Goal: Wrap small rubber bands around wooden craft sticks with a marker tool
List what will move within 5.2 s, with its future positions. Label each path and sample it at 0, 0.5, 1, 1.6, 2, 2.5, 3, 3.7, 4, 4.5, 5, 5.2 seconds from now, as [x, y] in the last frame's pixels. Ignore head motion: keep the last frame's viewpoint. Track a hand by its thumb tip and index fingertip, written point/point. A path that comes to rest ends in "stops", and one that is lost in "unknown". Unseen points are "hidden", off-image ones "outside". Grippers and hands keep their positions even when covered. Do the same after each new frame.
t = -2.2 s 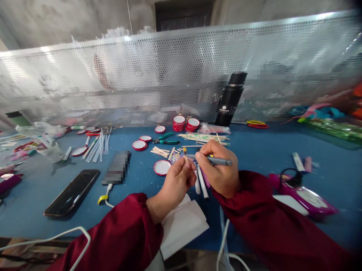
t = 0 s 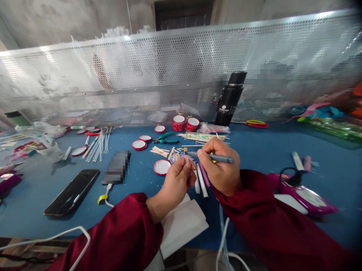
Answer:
gray marker pen: [213, 157] [213, 157] [213, 157] [207, 151] [208, 151] [206, 151] [220, 140] [208, 159] [213, 168] [213, 168] [209, 165] [207, 163]
wooden stick with yellow tip: [187, 157] [187, 157] [187, 157] [187, 155] [189, 155] [187, 151] [174, 150] [174, 154] [175, 155] [176, 154] stops
left hand: [195, 159]/[194, 169] [196, 159]/[194, 169] [195, 159]/[194, 169] [197, 159]/[196, 166] [192, 156]/[191, 166] [196, 156]/[189, 166] [185, 152]/[181, 157] [179, 159]/[181, 157] [180, 160]/[181, 158] [182, 160]/[183, 159] stops
right hand: [199, 150]/[205, 159] [199, 149]/[205, 158] [198, 150]/[205, 159] [191, 148]/[195, 144] [189, 151]/[196, 143] [187, 152]/[193, 144] [207, 135]/[208, 132] [215, 159]/[205, 155] [217, 168]/[206, 163] [209, 162]/[199, 156] unknown

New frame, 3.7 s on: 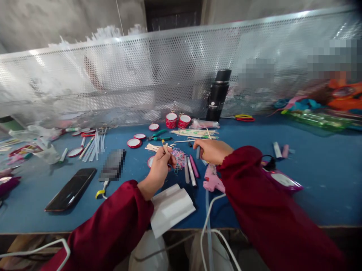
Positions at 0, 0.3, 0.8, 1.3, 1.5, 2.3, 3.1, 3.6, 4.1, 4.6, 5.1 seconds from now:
gray marker pen: [198, 152] [203, 160] [202, 160] [199, 158] [197, 157] hidden hidden hidden hidden hidden hidden
pink marker pen: [194, 166] [194, 166] [194, 166] [194, 166] [194, 166] [189, 158] [178, 140] [181, 147] [193, 146] [187, 153] [185, 155]
wooden stick with yellow tip: [166, 149] [166, 149] [167, 149] [168, 150] [169, 150] [168, 150] [170, 147] [170, 148] [173, 147] [172, 149] [171, 149]
left hand: [170, 153]/[171, 151] [171, 153]/[172, 152] [172, 154]/[173, 153] [173, 154]/[174, 153] [174, 154]/[174, 153] [173, 154]/[174, 153] [175, 148]/[176, 152] [177, 149]/[178, 154] [178, 151]/[180, 154] [181, 150]/[178, 159] [180, 150]/[178, 159]
right hand: [204, 152]/[195, 149] [206, 160]/[196, 156] [198, 154]/[190, 150] unknown

